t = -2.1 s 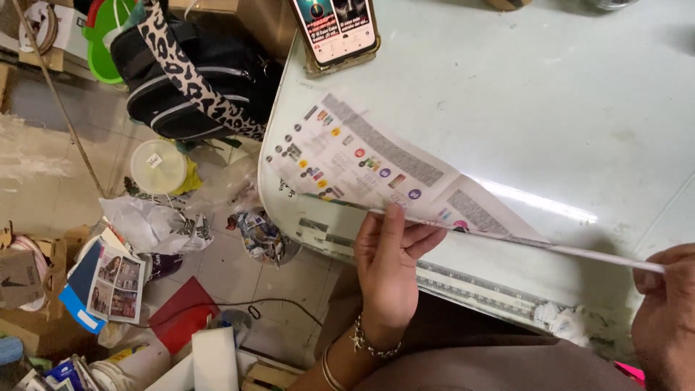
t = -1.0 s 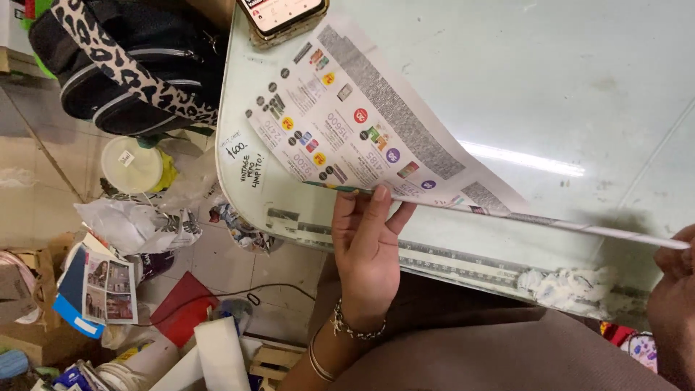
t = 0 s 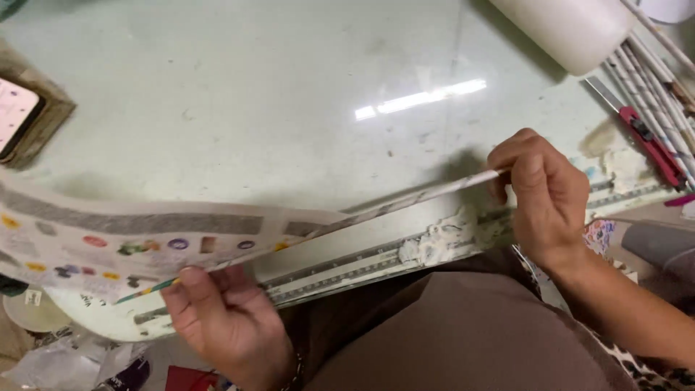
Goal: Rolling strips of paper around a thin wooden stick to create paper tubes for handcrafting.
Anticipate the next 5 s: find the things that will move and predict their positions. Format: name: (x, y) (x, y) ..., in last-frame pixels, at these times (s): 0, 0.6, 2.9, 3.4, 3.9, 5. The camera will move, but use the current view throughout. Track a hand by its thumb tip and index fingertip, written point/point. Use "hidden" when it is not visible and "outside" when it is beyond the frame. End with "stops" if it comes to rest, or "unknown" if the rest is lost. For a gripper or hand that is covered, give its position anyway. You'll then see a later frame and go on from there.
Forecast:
printed flyer paper strip: (201, 241) (190, 250) (100, 273) (98, 281) (172, 238) (251, 240)
thin wooden stick: hidden hidden (396, 128) (418, 102) (444, 70) (444, 70)
left hand: (187, 275)/(162, 248) (198, 281)/(180, 267) (109, 322)/(117, 317) (122, 324)/(99, 308) (209, 295)/(169, 268) (247, 249)/(221, 201)
right hand: (525, 156)/(489, 171) (519, 179)/(516, 200) (452, 84)/(449, 108) unknown

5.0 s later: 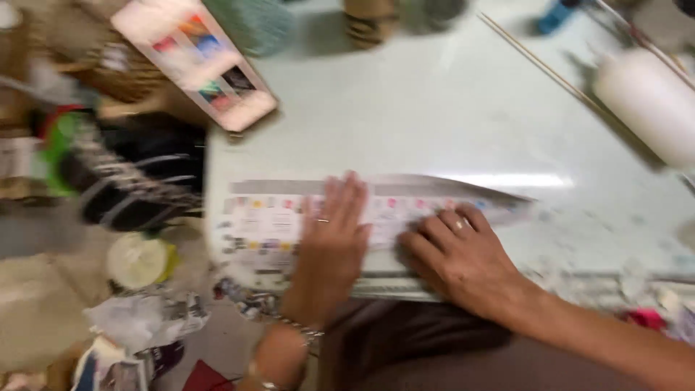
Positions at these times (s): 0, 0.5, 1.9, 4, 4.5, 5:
printed flyer paper strip: (375, 219) (382, 228) (380, 188) hidden hidden (539, 194)
left hand: (371, 224)/(366, 184) (412, 265)/(372, 182) (432, 202)/(394, 146) unknown
right hand: (416, 253)/(405, 239) (470, 290)/(459, 271) (483, 262)/(480, 245) unknown

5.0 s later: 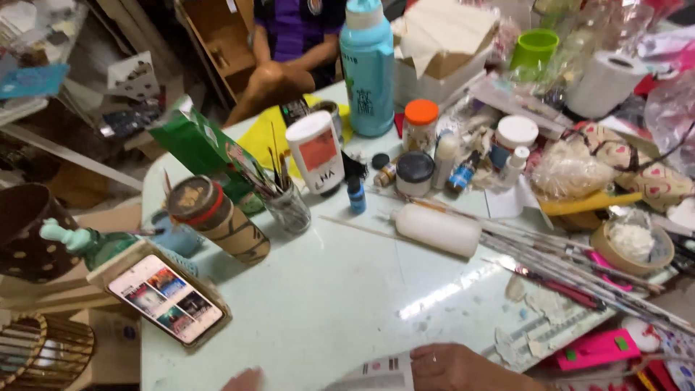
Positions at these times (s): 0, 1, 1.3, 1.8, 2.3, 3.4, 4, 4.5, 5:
printed flyer paper strip: (375, 378) outside (292, 385) (294, 386) outside (286, 379) outside outside outside
thin wooden stick: (389, 237) (389, 237) (389, 237) (371, 230) hidden hidden (359, 296) (427, 334) (423, 338)
left hand: (244, 373)/(255, 359) outside/(340, 381) (389, 387)/outside outside outside (383, 374)/(379, 388) (389, 379)/(382, 381) (390, 382)/(379, 380) (384, 382)/(376, 376)
right hand: outside (392, 367)/(364, 325) (414, 335)/(398, 316) (391, 242)/(389, 239) (409, 254)/(419, 250) unknown

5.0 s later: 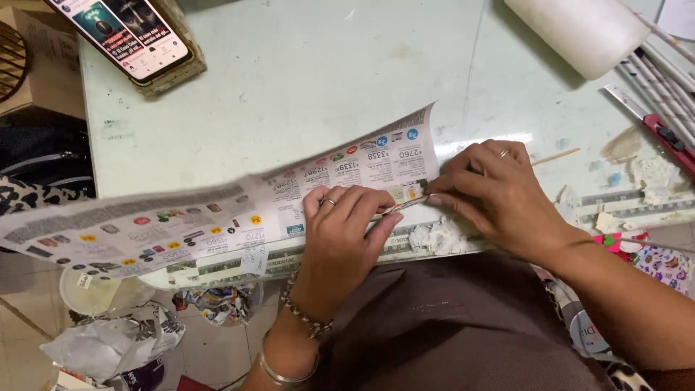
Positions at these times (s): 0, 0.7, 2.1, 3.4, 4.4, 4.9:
printed flyer paper strip: (266, 206) (314, 196) (275, 188) (298, 164) (304, 156) (300, 164)
thin wooden stick: (472, 181) (472, 172) (471, 181) (491, 179) (501, 175) (480, 178)
left hand: (399, 216)/(390, 207) (362, 210)/(379, 210) (356, 218)/(357, 223) (380, 217)/(373, 226) (376, 221)/(392, 211) (374, 221)/(391, 212)
right hand: (432, 207)/(428, 188) (425, 209)/(422, 189) (440, 223)/(425, 200) (401, 206)/(411, 202) (411, 208)/(408, 203) (420, 213)/(403, 200)

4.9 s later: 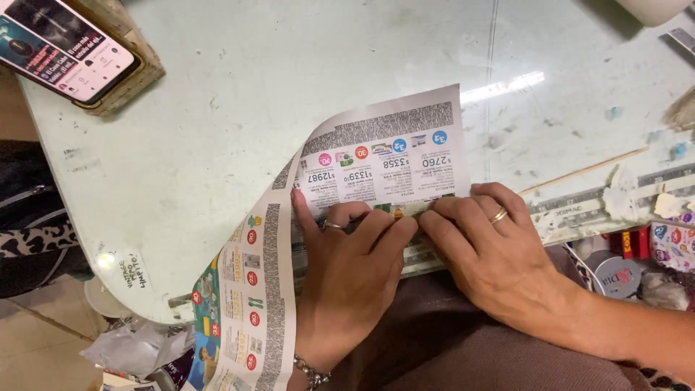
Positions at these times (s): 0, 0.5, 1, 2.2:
printed flyer paper strip: (295, 182) (290, 193) (285, 191) (279, 197)
thin wooden stick: (527, 190) (532, 190) (546, 184) (513, 192)
left hand: (392, 238)/(411, 228) (392, 233)/(392, 178) (391, 230)/(394, 175) (384, 227)/(392, 176)
right hand: (447, 225)/(425, 211) (421, 224)/(420, 219) (427, 226)/(421, 220) (410, 219)/(403, 218)

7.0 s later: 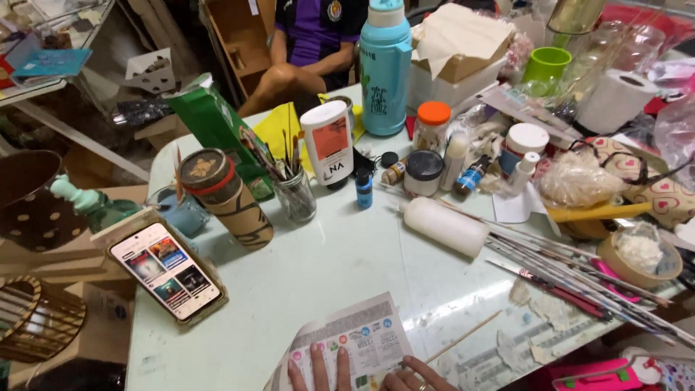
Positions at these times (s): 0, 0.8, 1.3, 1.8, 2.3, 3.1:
thin wooden stick: (447, 348) (421, 344) (421, 340) (414, 340) (409, 337) (415, 333)
left hand: (361, 373)/(341, 352) (343, 382)/(331, 344) (334, 378)/(319, 340) (324, 379)/(306, 341) (322, 376)/(305, 339) (357, 378)/(355, 379)
right hand: outside/(385, 384) outside/(373, 375) outside/(371, 379) outside/(367, 373) stops

